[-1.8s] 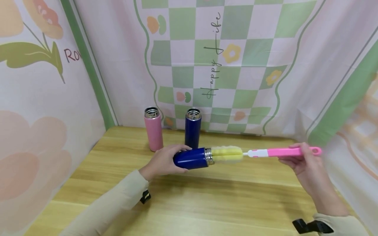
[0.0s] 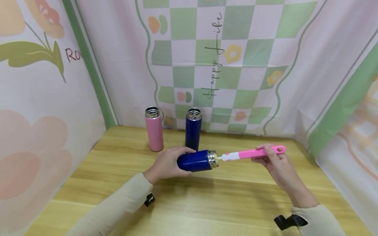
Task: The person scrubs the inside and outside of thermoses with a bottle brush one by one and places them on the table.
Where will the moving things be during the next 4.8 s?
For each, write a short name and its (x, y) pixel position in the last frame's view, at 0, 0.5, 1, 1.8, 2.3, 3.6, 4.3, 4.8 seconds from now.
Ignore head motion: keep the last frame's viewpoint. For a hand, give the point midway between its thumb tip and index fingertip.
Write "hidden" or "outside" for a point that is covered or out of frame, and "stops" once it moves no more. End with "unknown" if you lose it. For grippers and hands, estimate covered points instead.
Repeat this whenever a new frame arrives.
bright blue thermos: (190, 162) (199, 161) (195, 160) (192, 159) (190, 159) (190, 160) (189, 160) (194, 162)
pink-handled bottle brush with yellow sponge: (234, 156) (216, 160) (226, 156) (237, 152) (243, 151) (243, 153) (233, 154) (211, 159)
left hand: (202, 162) (210, 162) (205, 161) (203, 159) (201, 159) (201, 161) (200, 162) (205, 163)
right hand: (268, 148) (246, 153) (259, 147) (274, 143) (281, 142) (278, 145) (265, 147) (241, 152)

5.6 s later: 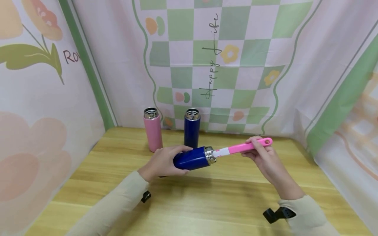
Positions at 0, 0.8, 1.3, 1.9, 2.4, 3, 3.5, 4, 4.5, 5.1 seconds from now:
bright blue thermos: (188, 160) (183, 160) (184, 161) (181, 161) (180, 162) (181, 162) (182, 162) (182, 158) (181, 160) (183, 163)
pink-handled bottle brush with yellow sponge: (224, 151) (237, 150) (247, 150) (257, 150) (259, 153) (252, 145) (255, 143) (259, 152) (257, 156) (255, 149)
left hand: (199, 160) (195, 160) (196, 161) (192, 162) (191, 163) (193, 163) (193, 162) (193, 158) (193, 161) (195, 164)
right hand: (257, 142) (271, 141) (282, 140) (293, 140) (296, 139) (288, 138) stops

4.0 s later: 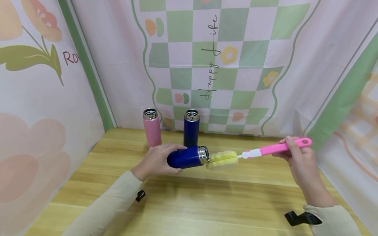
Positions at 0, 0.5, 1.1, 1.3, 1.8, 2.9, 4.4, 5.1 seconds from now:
bright blue thermos: (181, 159) (181, 161) (182, 164) (182, 164) (182, 165) (184, 160) (186, 155) (180, 146)
pink-handled bottle brush with yellow sponge: (258, 153) (256, 157) (254, 150) (254, 147) (255, 146) (259, 149) (250, 138) (241, 151)
left hand: (192, 159) (193, 162) (194, 164) (194, 165) (194, 165) (195, 155) (188, 140) (178, 133)
right hand: (289, 141) (288, 142) (289, 140) (290, 140) (291, 140) (293, 142) (286, 138) (276, 146)

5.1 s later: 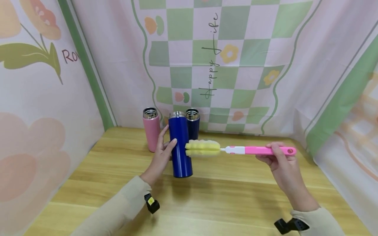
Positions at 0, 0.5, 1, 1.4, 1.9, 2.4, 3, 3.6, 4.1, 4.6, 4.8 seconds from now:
bright blue thermos: (180, 146) (177, 144) (181, 151) (184, 154) (185, 156) (187, 155) (185, 150) (179, 143) (181, 144) (180, 149) (181, 150)
pink-handled bottle brush with yellow sponge: (241, 150) (242, 162) (242, 157) (247, 146) (251, 139) (253, 136) (247, 141) (240, 154) (242, 165) (238, 160) (238, 158)
left hand: (178, 132) (175, 131) (181, 136) (189, 142) (192, 145) (192, 144) (188, 139) (180, 134) (179, 134) (181, 137) (183, 137)
right hand: (277, 146) (275, 151) (276, 147) (282, 142) (287, 139) (290, 138) (282, 141) (274, 148) (273, 152) (270, 149) (270, 147)

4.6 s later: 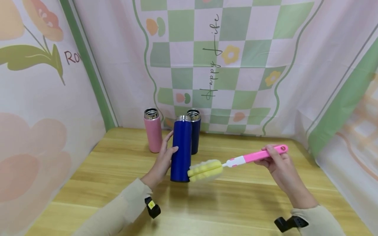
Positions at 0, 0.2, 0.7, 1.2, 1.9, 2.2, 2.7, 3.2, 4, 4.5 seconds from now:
bright blue thermos: (181, 149) (182, 151) (182, 153) (186, 157) (189, 156) (186, 152) (181, 147) (179, 146) (180, 151) (182, 153)
pink-handled bottle brush with yellow sponge: (239, 161) (239, 159) (241, 152) (250, 138) (250, 138) (245, 142) (241, 152) (242, 165) (238, 161) (241, 152)
left hand: (182, 138) (184, 138) (186, 140) (192, 147) (191, 144) (188, 141) (181, 137) (178, 136) (184, 140) (187, 142)
right hand: (272, 150) (272, 148) (276, 143) (285, 138) (286, 138) (281, 140) (275, 146) (274, 153) (271, 150) (276, 145)

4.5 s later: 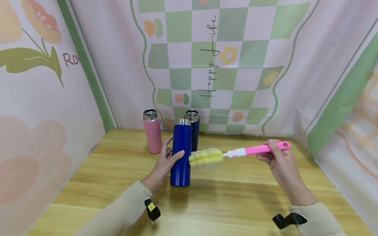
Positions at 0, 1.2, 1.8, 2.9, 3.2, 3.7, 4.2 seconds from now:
pink-handled bottle brush with yellow sponge: (240, 152) (247, 140) (242, 145) (235, 168) (235, 164) (236, 155) (243, 141)
left hand: (186, 142) (187, 145) (188, 144) (179, 138) (179, 139) (182, 140) (187, 145)
right hand: (274, 144) (282, 138) (276, 142) (264, 155) (265, 152) (268, 146) (277, 138)

